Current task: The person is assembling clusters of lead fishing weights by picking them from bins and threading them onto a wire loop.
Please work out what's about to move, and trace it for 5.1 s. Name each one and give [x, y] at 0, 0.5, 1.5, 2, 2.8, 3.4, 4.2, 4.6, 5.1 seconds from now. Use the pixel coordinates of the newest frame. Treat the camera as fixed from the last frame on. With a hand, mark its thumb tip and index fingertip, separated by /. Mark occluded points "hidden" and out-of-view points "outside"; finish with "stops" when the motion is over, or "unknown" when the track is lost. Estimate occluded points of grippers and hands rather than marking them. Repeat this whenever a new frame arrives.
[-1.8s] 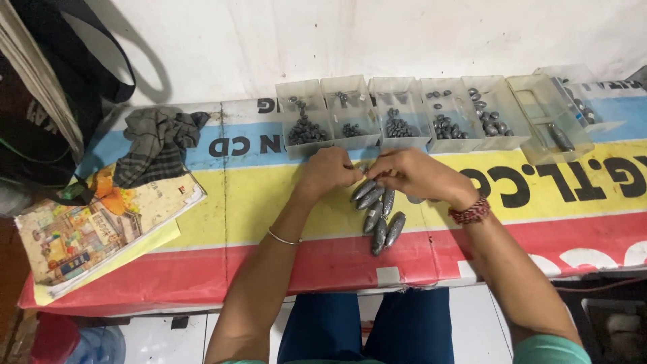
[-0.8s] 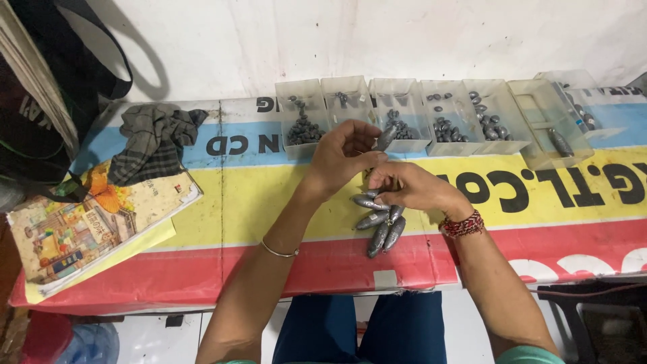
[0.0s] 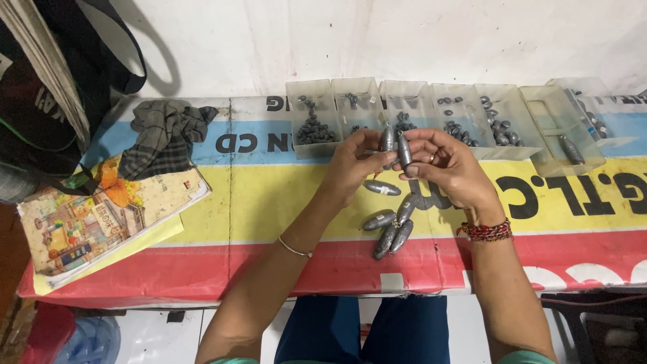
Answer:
oblong lead fishing weight: [387, 142] [392, 146] [396, 146] [394, 146] [387, 160] [426, 179] hidden hidden hidden
oblong lead fishing weight: [403, 151] [409, 148] [408, 145] [407, 147] [400, 155] [436, 176] hidden hidden hidden
left hand: [396, 155]/[385, 140] [401, 158]/[393, 140] [402, 161]/[393, 139] [402, 161]/[395, 139] [391, 153]/[388, 148] [408, 172]/[411, 147] [366, 185]/[373, 189] [374, 182]/[374, 184] [374, 194]/[374, 184]
right hand: [409, 172]/[405, 136] [404, 170]/[411, 133] [407, 167]/[413, 134] [410, 163]/[414, 133] [390, 170]/[393, 142] [418, 181]/[422, 163] [574, 154]/[578, 153] [575, 138]/[569, 139] [379, 221]/[371, 215]

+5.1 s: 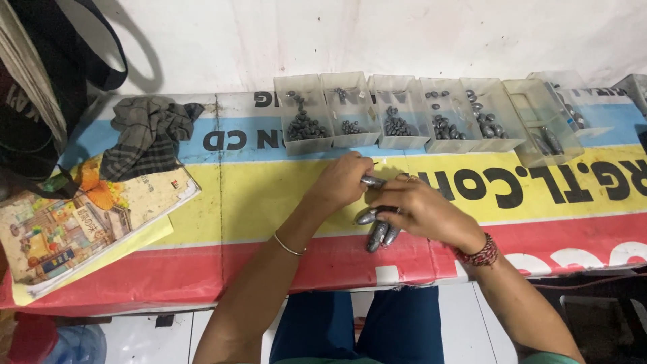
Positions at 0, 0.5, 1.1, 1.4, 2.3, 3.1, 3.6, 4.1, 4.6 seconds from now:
oblong lead fishing weight: [373, 182] [380, 150] [389, 147] [391, 149] [397, 153] [404, 156] [432, 158] [428, 162] [547, 105]
left hand: [367, 187]/[367, 178] [370, 137]/[366, 148] [377, 143]/[380, 141] [381, 144]/[381, 142] [388, 156]/[381, 150] [392, 166]/[393, 155] [388, 181]/[387, 178] [403, 206]/[390, 194] [397, 199]/[388, 194]
right hand: [375, 214]/[366, 208] [384, 169]/[379, 140] [394, 165]/[388, 142] [392, 167]/[391, 141] [390, 164]/[397, 147] [396, 167]/[400, 150] [434, 172]/[433, 162] [430, 172]/[429, 161] [537, 118]/[544, 112]

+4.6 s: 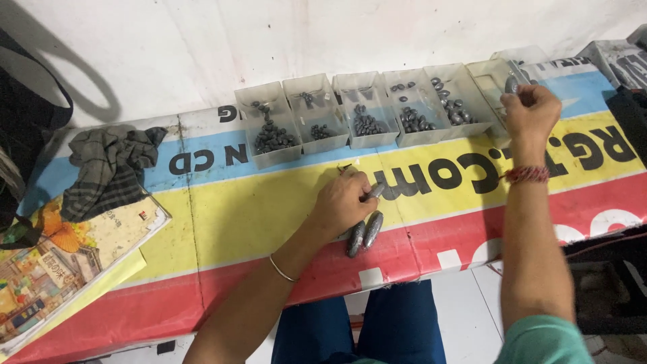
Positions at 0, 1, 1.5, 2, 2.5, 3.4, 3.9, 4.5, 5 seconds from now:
oblong lead fishing weight: [511, 86] [480, 100] [480, 100] hidden hidden hidden hidden hidden hidden
oblong lead fishing weight: [349, 219] [349, 219] [349, 219] [360, 211] [357, 169] [364, 168] [364, 167] [360, 163] [371, 170]
oblong lead fishing weight: [375, 191] [365, 174] [373, 167] [384, 157] [377, 165] [377, 162] [376, 177] [375, 181] [376, 184]
left hand: [375, 199]/[366, 195] [361, 169]/[363, 169] [359, 165]/[357, 155] [370, 218]/[357, 208] [350, 157]/[353, 155] [363, 161]/[362, 150] [363, 160]/[361, 148] [355, 155]/[354, 143] [366, 176]/[367, 171]
right hand: [504, 99]/[509, 93] [380, 185]/[362, 155] [374, 187]/[373, 166] [385, 174]/[385, 158] [376, 184]/[378, 165] [375, 180]/[378, 159] [375, 190]/[372, 172] [374, 191]/[374, 174] [369, 198]/[364, 172]

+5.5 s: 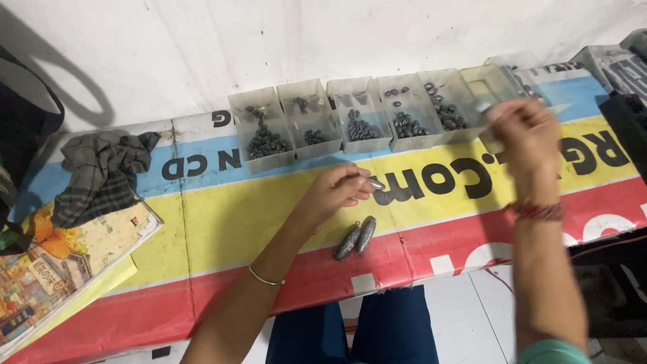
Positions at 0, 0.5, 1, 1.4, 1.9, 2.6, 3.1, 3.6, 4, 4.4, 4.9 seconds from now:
oblong lead fishing weight: [373, 183] [364, 184] [360, 185] [362, 190] [353, 188] hidden hidden hidden hidden hidden [378, 187]
oblong lead fishing weight: [365, 234] [365, 234] [365, 234] [344, 222] [370, 175] [379, 179] [380, 180] [379, 182] [378, 183] [378, 182] [448, 149]
left hand: [361, 178]/[370, 178] [351, 181]/[355, 178] [343, 187]/[340, 192] [349, 181]/[345, 185] [349, 181]/[351, 165] [363, 200]/[362, 181] [367, 200]/[372, 185] [369, 202]/[371, 184] [366, 199]/[376, 185] [367, 194]/[374, 180] [376, 198]/[377, 180]
right hand: [486, 110]/[493, 111] [473, 91]/[489, 98] [352, 244]/[334, 235] [340, 243]/[330, 229] [365, 191]/[368, 165] [379, 189]/[383, 161] [386, 187]/[385, 158] [382, 190]/[378, 160] [384, 188]/[384, 161] [382, 186]/[377, 160] [440, 159]/[441, 142]

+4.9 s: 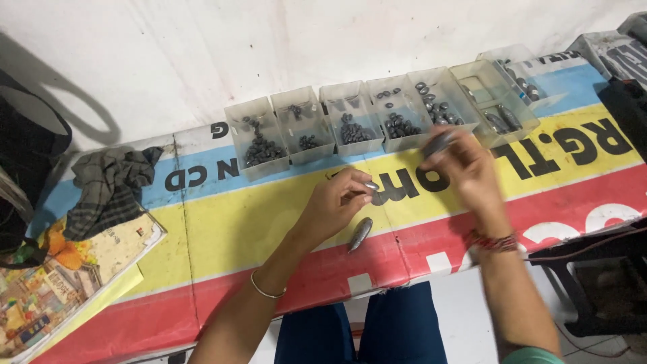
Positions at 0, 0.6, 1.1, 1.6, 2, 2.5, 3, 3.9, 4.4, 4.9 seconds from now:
oblong lead fishing weight: [371, 186] [359, 187] [354, 183] [349, 177] [359, 171] [366, 167] [366, 174] [365, 184] stops
oblong lead fishing weight: [360, 234] [360, 234] [360, 234] [365, 229] [342, 193] [347, 188] [348, 189] [348, 189] [347, 190] [343, 179]
oblong lead fishing weight: [438, 145] [453, 117] [464, 96] stops
left hand: [370, 197]/[370, 179] [339, 186]/[347, 189] [334, 188]/[333, 190] [369, 238]/[365, 225] [347, 190]/[345, 180] [347, 178]/[347, 172] [355, 181]/[354, 173] [350, 176]/[350, 168] [349, 175]/[352, 167] [334, 167]/[338, 158]
right hand: [431, 155]/[430, 138] [489, 90]/[487, 88] [356, 193]/[351, 178] [353, 173]/[342, 169] [363, 165]/[357, 163] [373, 158]/[373, 150] [370, 157]/[369, 155] [364, 166]/[363, 163] [364, 165]/[365, 162] [370, 159]/[369, 160]

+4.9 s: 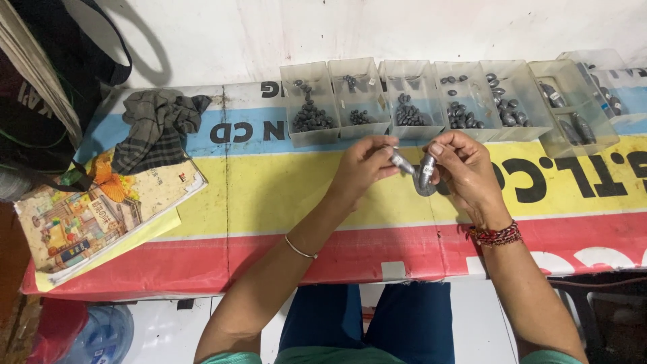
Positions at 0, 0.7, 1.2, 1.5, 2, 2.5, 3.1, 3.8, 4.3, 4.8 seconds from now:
oblong lead fishing weight: [400, 162] [414, 168] [415, 165] [414, 164] [413, 163] [411, 163] [412, 164] [407, 169] [412, 171] [415, 164]
left hand: [392, 147]/[395, 139] [414, 173]/[416, 154] [413, 172]/[416, 150] [411, 173]/[416, 150] [413, 175]/[417, 150] [410, 172]/[414, 150] [420, 184]/[416, 156] [415, 179]/[415, 158] [415, 182]/[420, 160] [417, 176]/[420, 150]

